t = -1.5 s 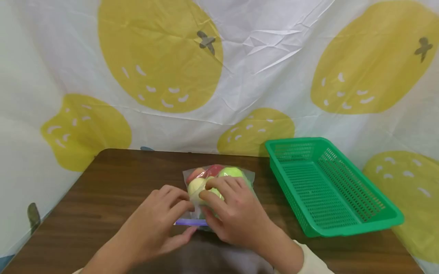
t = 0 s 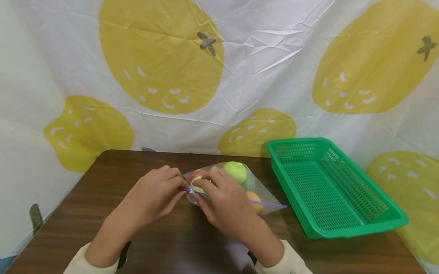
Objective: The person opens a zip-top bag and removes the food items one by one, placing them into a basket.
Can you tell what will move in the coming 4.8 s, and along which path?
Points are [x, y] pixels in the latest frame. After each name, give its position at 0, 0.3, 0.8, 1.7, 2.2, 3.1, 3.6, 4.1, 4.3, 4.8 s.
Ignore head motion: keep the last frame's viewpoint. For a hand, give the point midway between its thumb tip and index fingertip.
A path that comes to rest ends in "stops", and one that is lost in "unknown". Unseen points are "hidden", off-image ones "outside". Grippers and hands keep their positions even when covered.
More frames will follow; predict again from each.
clear zip-top bag with purple zipper: [230, 190] [231, 189] [231, 188] [228, 187] [223, 187] [217, 185] [212, 182] stops
red-orange toy fruit: [254, 202] [257, 200] [257, 199] hidden hidden hidden [236, 178] [238, 175] stops
dark green toy avocado: hidden hidden hidden [210, 194] [209, 193] [208, 187] [205, 184] [202, 183] [200, 182] [198, 182]
pale green toy leafy vegetable: hidden hidden hidden hidden hidden [207, 171] [202, 169] [199, 170] stops
left hand: [185, 189] [191, 183] [192, 183] [192, 180] [186, 179] [176, 176] [170, 175] [165, 174] [162, 173] [159, 172]
right hand: [193, 186] [194, 180] [198, 180] [207, 181] [210, 179] [223, 172] [233, 166] [243, 163] [248, 162] unknown

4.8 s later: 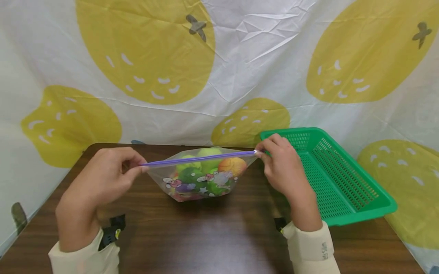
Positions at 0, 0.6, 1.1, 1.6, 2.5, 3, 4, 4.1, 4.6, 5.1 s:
clear zip-top bag with purple zipper: [203, 174] [207, 178] [211, 183] [213, 181] [216, 183] [217, 184] [213, 183] [213, 182] [216, 182] hidden
red-orange toy fruit: [233, 166] [234, 170] [237, 176] [236, 182] [232, 192] [231, 191] [233, 184] [238, 178] [265, 149] hidden
dark green toy avocado: [190, 176] [201, 192] [206, 199] stops
pale green toy leafy vegetable: [188, 164] [194, 173] [199, 177] [203, 178] stops
left hand: [149, 167] [170, 177] [181, 185] [186, 172] [193, 175] [193, 175] [190, 172] stops

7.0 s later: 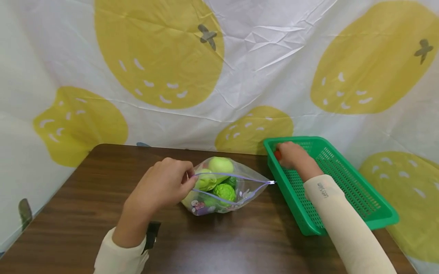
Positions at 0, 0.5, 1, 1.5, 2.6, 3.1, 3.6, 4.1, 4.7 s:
right hand: [272, 155] [270, 155] [271, 157] [269, 148] [223, 182] [210, 196] [202, 202] stops

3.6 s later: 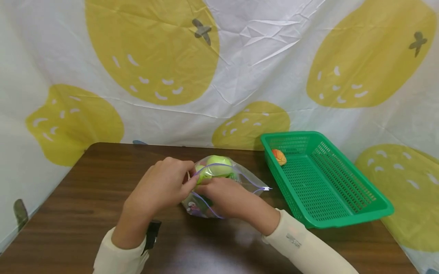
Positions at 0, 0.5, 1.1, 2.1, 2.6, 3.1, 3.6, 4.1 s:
dark green toy avocado: [205, 202] [205, 202] [204, 202] [208, 196] [213, 192] [227, 180] [249, 152] hidden
right hand: [200, 198] [199, 200] [198, 199] [205, 192] [208, 187] [222, 178] [240, 151] unknown

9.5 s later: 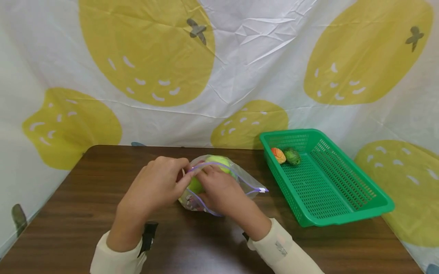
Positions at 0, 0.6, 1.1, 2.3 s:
pale green toy leafy vegetable: [197, 184] [203, 184] [212, 186] hidden
right hand: [194, 180] [201, 181] [211, 185] unknown

